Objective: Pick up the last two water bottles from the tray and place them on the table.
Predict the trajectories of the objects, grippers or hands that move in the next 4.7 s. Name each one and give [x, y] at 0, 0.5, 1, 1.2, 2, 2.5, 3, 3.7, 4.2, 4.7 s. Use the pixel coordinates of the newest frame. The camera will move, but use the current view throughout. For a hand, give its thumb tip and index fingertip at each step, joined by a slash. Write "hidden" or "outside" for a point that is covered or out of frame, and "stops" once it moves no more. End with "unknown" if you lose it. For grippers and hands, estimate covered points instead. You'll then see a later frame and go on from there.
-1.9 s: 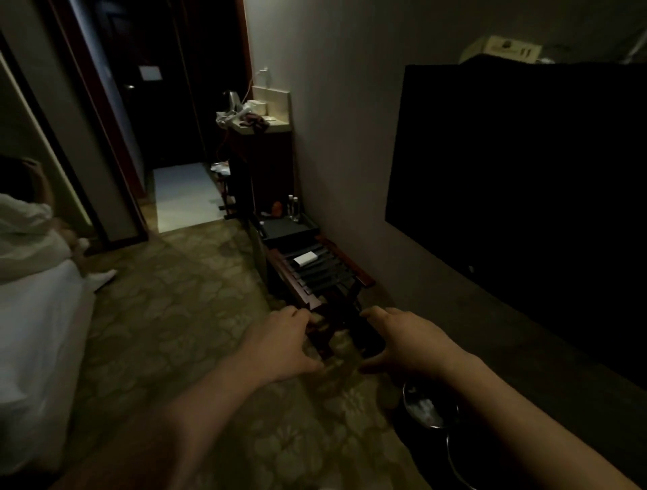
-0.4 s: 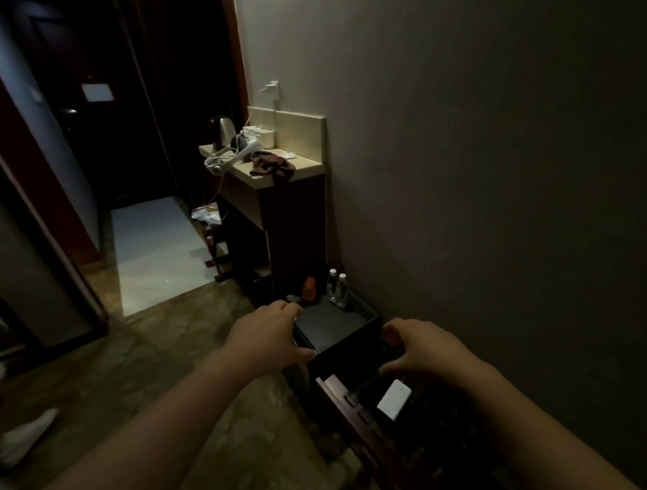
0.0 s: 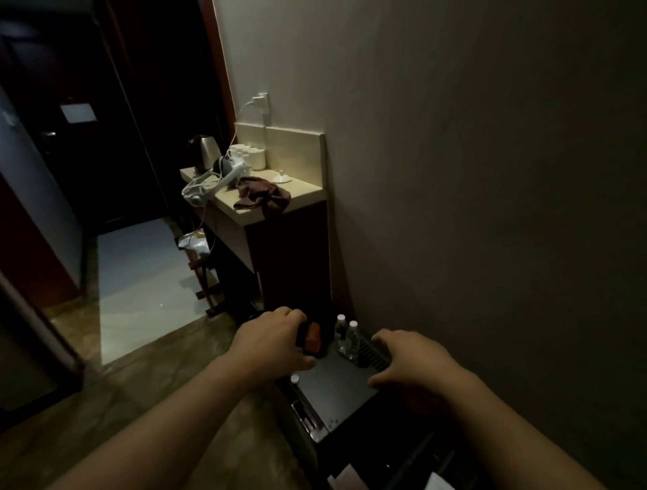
clear water bottle with white cap: [341, 333] [341, 333] [341, 333] [341, 333] [341, 331] [357, 297] [396, 297] hidden hidden hidden
clear water bottle with white cap: [353, 339] [353, 339] [353, 339] [353, 339] [353, 339] [373, 307] [420, 323] hidden hidden hidden
left hand: [320, 356]/[309, 310] [324, 283]/[322, 257] [330, 311]/[335, 293] [332, 326]/[336, 308] [342, 336]/[341, 328] [357, 304]/[360, 295] [390, 305]/[406, 291] unknown
right hand: [367, 385]/[372, 345] [348, 297]/[359, 275] [343, 318]/[360, 309] [346, 331]/[363, 325] [348, 340]/[358, 337] [360, 306]/[377, 305] [404, 324]/[432, 319] unknown

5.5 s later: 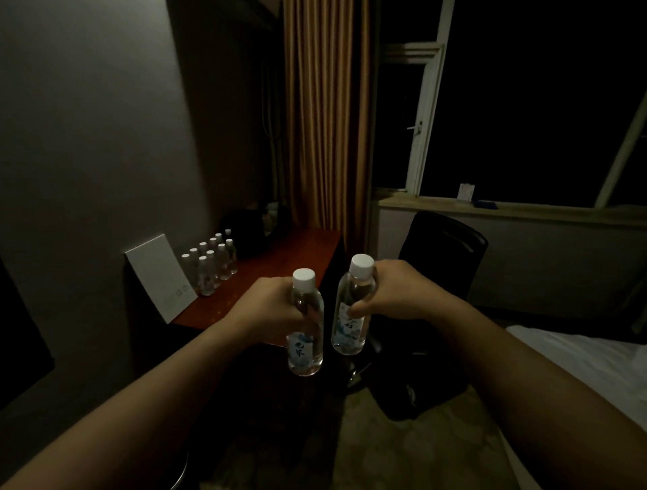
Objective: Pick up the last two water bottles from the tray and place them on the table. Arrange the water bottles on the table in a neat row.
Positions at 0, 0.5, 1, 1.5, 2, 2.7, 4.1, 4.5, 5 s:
clear water bottle with white cap: [305, 324] [308, 260] [283, 229] [259, 228] [248, 234] [243, 251] [243, 260] stops
clear water bottle with white cap: [354, 305] [337, 246] [301, 214] [274, 215] [262, 219] [251, 240] [246, 227] stops
left hand: [318, 325]/[317, 308] [317, 257]/[314, 245] [291, 223]/[286, 217] [268, 219]/[258, 217] [257, 222]/[246, 224] [249, 238]/[242, 238] [233, 236]/[218, 235] [193, 241]/[179, 241] [190, 256]/[179, 257]
right hand: [350, 312]/[347, 292] [335, 250]/[331, 240] [301, 217]/[296, 210] [274, 217]/[272, 211] [264, 220]/[259, 216] [252, 240]/[247, 239] [237, 223]/[229, 219] [214, 229]/[206, 226] [195, 248]/[185, 251]

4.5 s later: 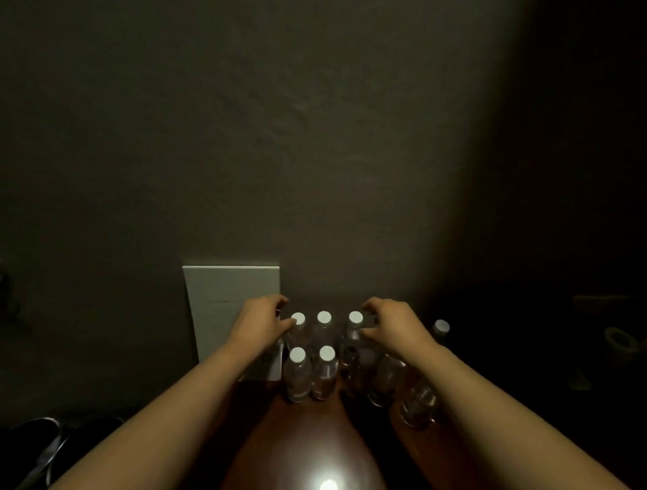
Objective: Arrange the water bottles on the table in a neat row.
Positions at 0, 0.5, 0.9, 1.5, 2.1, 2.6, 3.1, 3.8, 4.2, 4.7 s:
left hand: [295, 321]/[284, 299] [304, 326]/[298, 310] [296, 324]/[291, 324] [296, 323]/[298, 306] [295, 325]/[298, 307] [295, 324]/[298, 305] [295, 324]/[298, 306] [294, 326]/[297, 309] [294, 326]/[297, 308] [315, 321]/[312, 301]
right hand: [360, 330]/[363, 306] [325, 319]/[314, 308] [325, 321]/[317, 313] [328, 324]/[316, 310] [321, 327]/[317, 310] [320, 324]/[325, 317] [325, 325]/[322, 318] [326, 327]/[323, 320] [327, 326]/[324, 318] [342, 319]/[336, 296]

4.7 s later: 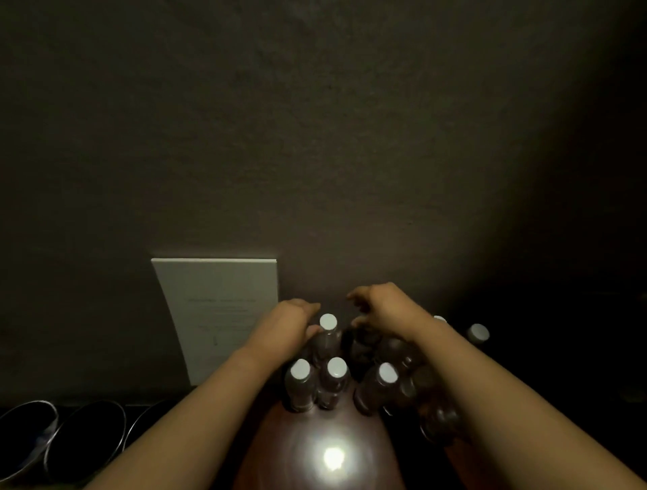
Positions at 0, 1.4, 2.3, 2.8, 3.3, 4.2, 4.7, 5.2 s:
clear water bottle with white cap: hidden [398, 341] [382, 340] [383, 341] [390, 341] stops
clear water bottle with white cap: [439, 320] [439, 320] [439, 320] [439, 320] [424, 342] [415, 345] [422, 343] [422, 343]
clear water bottle with white cap: [474, 338] [474, 338] [474, 338] [474, 338] hidden hidden hidden [449, 348]
left hand: [322, 325]/[318, 299] [369, 326]/[363, 303] [363, 329]/[361, 309] [364, 328]/[363, 309] [398, 331]/[390, 307] [399, 334]/[394, 315] stops
right hand: [355, 323]/[347, 293] [405, 333]/[392, 317] [387, 332]/[381, 326] [387, 333]/[380, 324] [429, 330]/[420, 307] [424, 330]/[409, 321] [460, 336]/[445, 303] [458, 333]/[457, 334]

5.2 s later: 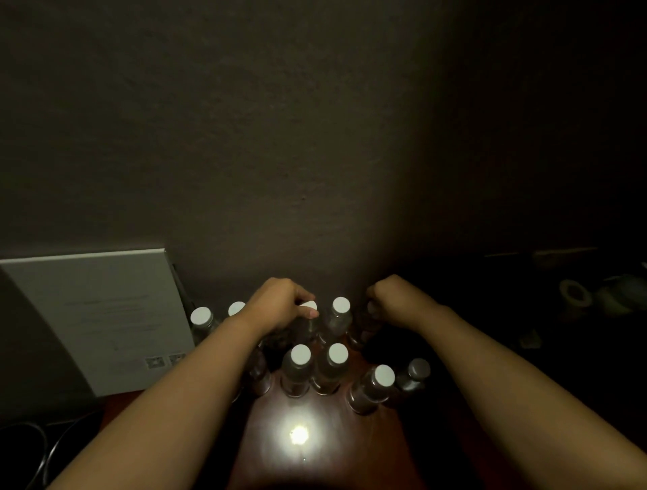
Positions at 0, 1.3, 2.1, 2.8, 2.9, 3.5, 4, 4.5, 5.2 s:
clear water bottle with white cap: [409, 380] [417, 385] [398, 331] [394, 322] stops
clear water bottle with white cap: [213, 382] [213, 382] [213, 382] [213, 382] [213, 382] [213, 382] [198, 389] stops
clear water bottle with white cap: [257, 373] [257, 373] [257, 373] [257, 373] [257, 373] [257, 373] [237, 377] stops
left hand: [315, 312]/[313, 295] [379, 320]/[379, 288] [374, 313]/[373, 289] [372, 311]/[373, 282] [360, 304]/[360, 275] [208, 369]/[202, 337] [209, 376]/[216, 351] [209, 383]/[208, 368] [201, 388]/[215, 352]
right hand: [373, 306]/[374, 307] [422, 373]/[409, 357] [406, 313]/[403, 317] [400, 306]/[388, 302] [404, 305]/[390, 293] [270, 361]/[265, 342] [251, 362]/[246, 345] [247, 363]/[246, 349] [242, 364]/[242, 355]

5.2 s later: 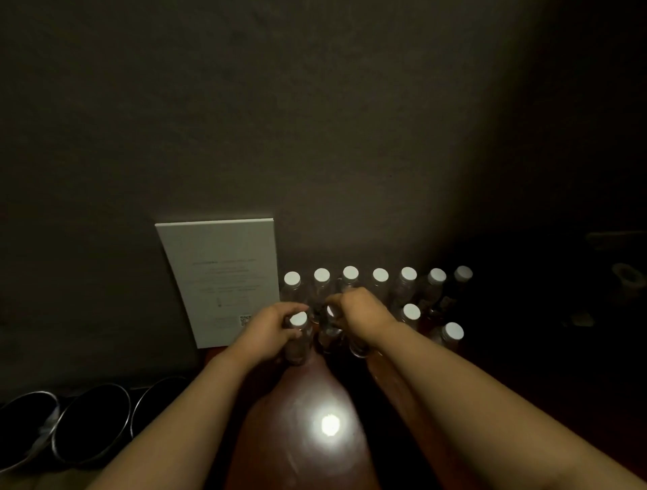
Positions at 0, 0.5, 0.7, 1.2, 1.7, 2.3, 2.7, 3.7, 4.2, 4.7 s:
clear water bottle with white cap: [297, 337] [294, 328] [295, 328] [293, 325] [293, 324] [295, 324] hidden hidden [294, 313] [294, 313]
clear water bottle with white cap: [359, 346] [359, 346] [359, 346] [359, 346] [359, 346] [359, 346] [364, 329] [347, 317] stops
clear water bottle with white cap: [404, 319] [404, 319] [404, 319] [404, 319] [404, 319] [404, 319] [404, 319] [404, 319] [400, 331] [385, 319]
left hand: [296, 336]/[304, 308] [294, 327]/[299, 301] [294, 328]/[290, 300] [290, 327]/[289, 307] [292, 323]/[289, 304] [298, 320]/[285, 282] [331, 308]/[320, 304] [337, 307]/[329, 294] [367, 304]/[360, 296] [365, 305]/[360, 287]
right hand: [332, 317]/[329, 310] [335, 320]/[329, 309] [335, 318]/[327, 303] [329, 316]/[317, 310] [330, 310]/[323, 305] [344, 304]/[341, 279] [378, 316]/[368, 314] [361, 302]/[352, 293] [407, 311]/[400, 311] [389, 303]/[400, 306]

